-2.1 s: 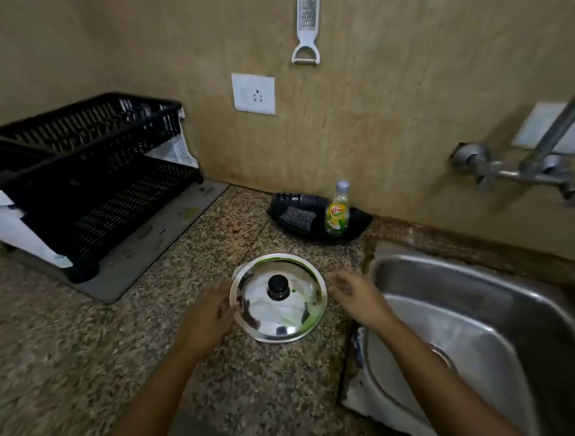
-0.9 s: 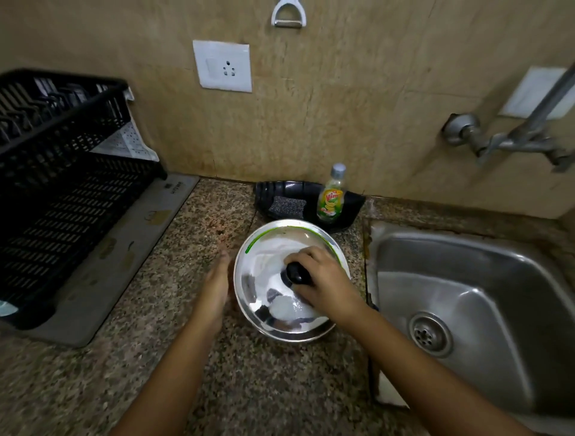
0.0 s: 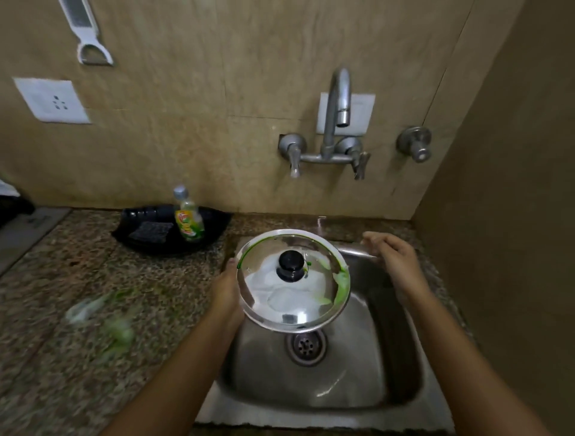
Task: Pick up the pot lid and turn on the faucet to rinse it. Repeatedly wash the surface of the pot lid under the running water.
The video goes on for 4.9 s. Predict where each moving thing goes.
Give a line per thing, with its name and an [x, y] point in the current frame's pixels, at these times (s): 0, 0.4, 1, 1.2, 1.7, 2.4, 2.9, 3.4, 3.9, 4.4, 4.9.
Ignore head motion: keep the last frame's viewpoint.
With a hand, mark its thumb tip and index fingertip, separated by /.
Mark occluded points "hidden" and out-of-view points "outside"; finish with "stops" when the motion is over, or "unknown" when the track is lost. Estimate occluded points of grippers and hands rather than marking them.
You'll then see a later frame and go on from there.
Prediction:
steel pot lid with black knob: [293, 280] [303, 246] [316, 239] [315, 243] [321, 253] [327, 249] [326, 242] [307, 239] [317, 252] [329, 250] [329, 254]
left hand: [235, 257]/[249, 267] [248, 224]/[266, 233] [262, 217]/[278, 228] [262, 222]/[277, 232] [275, 236]/[290, 247] [280, 229]/[296, 241] [280, 221]/[296, 231] [262, 222]/[273, 225] [273, 229]/[287, 239] [286, 219]/[300, 234] [291, 221]/[302, 239]
right hand: [372, 239]/[363, 237] [369, 165]/[368, 170] [365, 148]/[354, 167] [354, 186]/[354, 187] [300, 283]/[290, 260] [301, 275]/[295, 249] [310, 269]/[297, 247] [342, 265]/[333, 240] [335, 240]/[332, 220] [303, 236]/[298, 212] [320, 223]/[336, 205]

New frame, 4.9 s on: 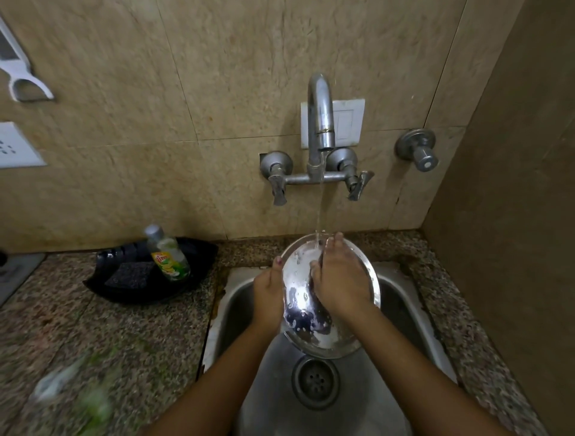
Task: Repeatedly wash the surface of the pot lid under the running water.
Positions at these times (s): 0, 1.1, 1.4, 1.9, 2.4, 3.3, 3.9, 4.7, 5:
steel pot lid with black knob: [328, 295] [299, 274] [310, 283] [325, 295] [308, 297] [309, 271] [326, 263] [309, 332] [311, 334]
left hand: [280, 259]/[294, 279] [240, 257]/[259, 266] [255, 262]/[273, 272] [269, 262]/[290, 274] [248, 269]/[269, 282] [256, 250]/[270, 261] [269, 244]/[286, 258] [246, 322]/[276, 333] [264, 312]/[279, 318]
right hand: [314, 258]/[331, 232] [317, 336]/[298, 309] [337, 288]/[336, 260] [291, 311]/[275, 280] [366, 286]/[367, 267] [340, 261]/[335, 239] [357, 283]/[355, 254] [338, 306]/[336, 303] [348, 323]/[346, 318]

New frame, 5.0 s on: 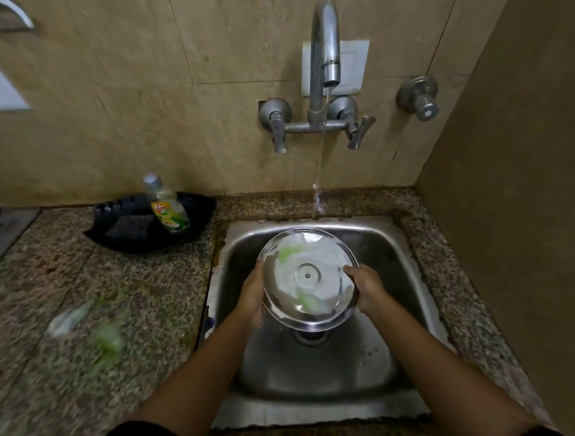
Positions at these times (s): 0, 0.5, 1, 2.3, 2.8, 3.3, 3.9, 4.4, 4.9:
steel pot lid with black knob: [308, 279] [323, 241] [327, 237] [328, 224] [331, 233] [322, 241] [319, 240] [321, 252] [319, 253]
left hand: [264, 258]/[279, 265] [273, 225]/[289, 233] [272, 219]/[290, 228] [269, 202]/[289, 214] [274, 208]/[294, 220] [269, 221]/[287, 234] [266, 217]/[284, 230] [299, 223]/[297, 219] [296, 218]/[295, 214]
right hand: [343, 269]/[341, 265] [293, 257]/[286, 230] [299, 257]/[290, 227] [368, 109]/[352, 143] [289, 236]/[286, 205] [294, 256]/[287, 226] [324, 250]/[322, 219] [305, 187]/[312, 201] [314, 189]/[307, 191]

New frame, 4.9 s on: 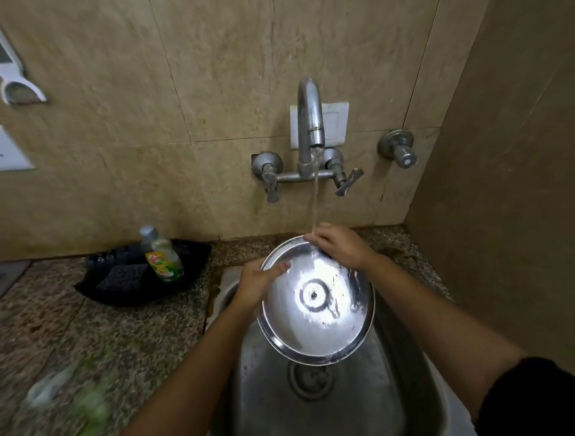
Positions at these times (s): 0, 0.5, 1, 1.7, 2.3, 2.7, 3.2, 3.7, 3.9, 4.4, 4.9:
steel pot lid with black knob: [315, 299] [316, 300] [319, 299] [316, 292] [318, 299] [313, 301] [313, 292] [312, 293] [315, 297] [321, 282] [320, 281]
left hand: [290, 264]/[289, 260] [300, 265]/[299, 261] [298, 260]/[300, 256] [292, 265]/[292, 263] [295, 261]/[295, 262] [299, 259]/[298, 259] [284, 258]/[285, 261] [279, 256]/[284, 263] [280, 247]/[294, 259] [261, 250]/[284, 265] [260, 252]/[282, 268]
right hand: [307, 235]/[301, 236] [289, 243]/[285, 241] [284, 247]/[276, 240] [314, 229]/[309, 233] [295, 242]/[297, 246] [286, 244]/[296, 250] [314, 228]/[327, 245] [322, 229]/[337, 246] [300, 228]/[316, 244] [277, 265]/[286, 231] [286, 257]/[298, 224]

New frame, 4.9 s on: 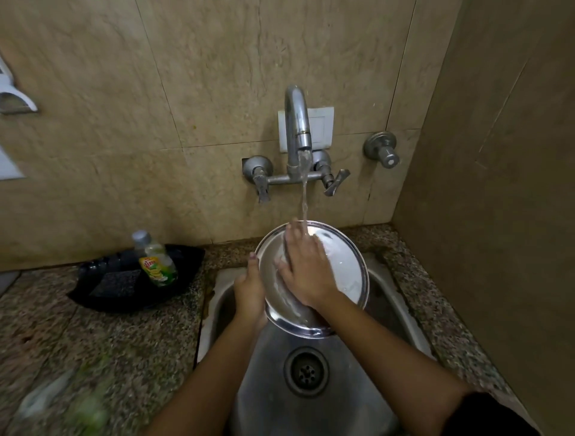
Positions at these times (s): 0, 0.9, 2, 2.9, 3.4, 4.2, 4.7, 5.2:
steel pot lid with black knob: [312, 279] [298, 275] [310, 293] [308, 280] [287, 262] [326, 286] [301, 294] [299, 274]
left hand: [254, 253]/[275, 267] [245, 249]/[261, 262] [284, 247]/[290, 259] [272, 254]/[279, 259] [243, 250]/[253, 264] [289, 246]/[293, 258] [267, 248]/[275, 262] [262, 240]/[264, 253]
right hand: [278, 257]/[289, 225] [320, 305]/[302, 286] [284, 245]/[278, 238] [316, 217]/[314, 217] [317, 249]/[316, 227] [355, 248]/[355, 236] [276, 242]/[276, 237] [307, 220]/[314, 220]

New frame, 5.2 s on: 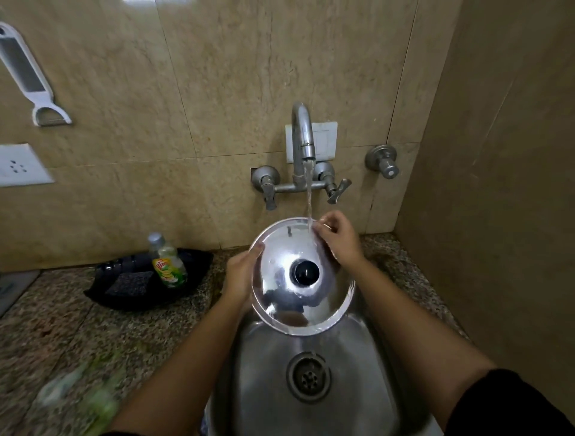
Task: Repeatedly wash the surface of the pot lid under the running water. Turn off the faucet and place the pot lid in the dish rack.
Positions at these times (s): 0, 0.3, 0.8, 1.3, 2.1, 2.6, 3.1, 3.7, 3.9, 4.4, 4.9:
steel pot lid with black knob: [302, 276] [303, 280] [303, 260] [329, 274] [306, 285] [312, 280] [312, 272] [309, 280] [302, 280] [281, 268] [278, 253]
metal faucet lever handle: [339, 191] [339, 191] [339, 191] [339, 191] [339, 191] [339, 191] [339, 191] [339, 191] [339, 190] [335, 192] [326, 192]
left hand: [268, 243]/[270, 255] [271, 242]/[272, 256] [266, 248]/[273, 258] [276, 240]/[302, 253] [257, 254]/[272, 267] [262, 261]/[278, 272] [265, 259]/[281, 265] [267, 251]/[271, 259] [257, 251]/[263, 258] [236, 243]/[238, 257] [224, 246]/[235, 244]
right hand: [311, 225]/[317, 225] [312, 227]/[311, 229] [328, 267]/[324, 246] [338, 239]/[341, 221] [318, 271]/[328, 243] [303, 311]/[281, 291] [349, 251]/[341, 253] [352, 214]/[350, 207] [330, 196]/[332, 195] [333, 201]/[339, 189] [326, 236]/[314, 235]

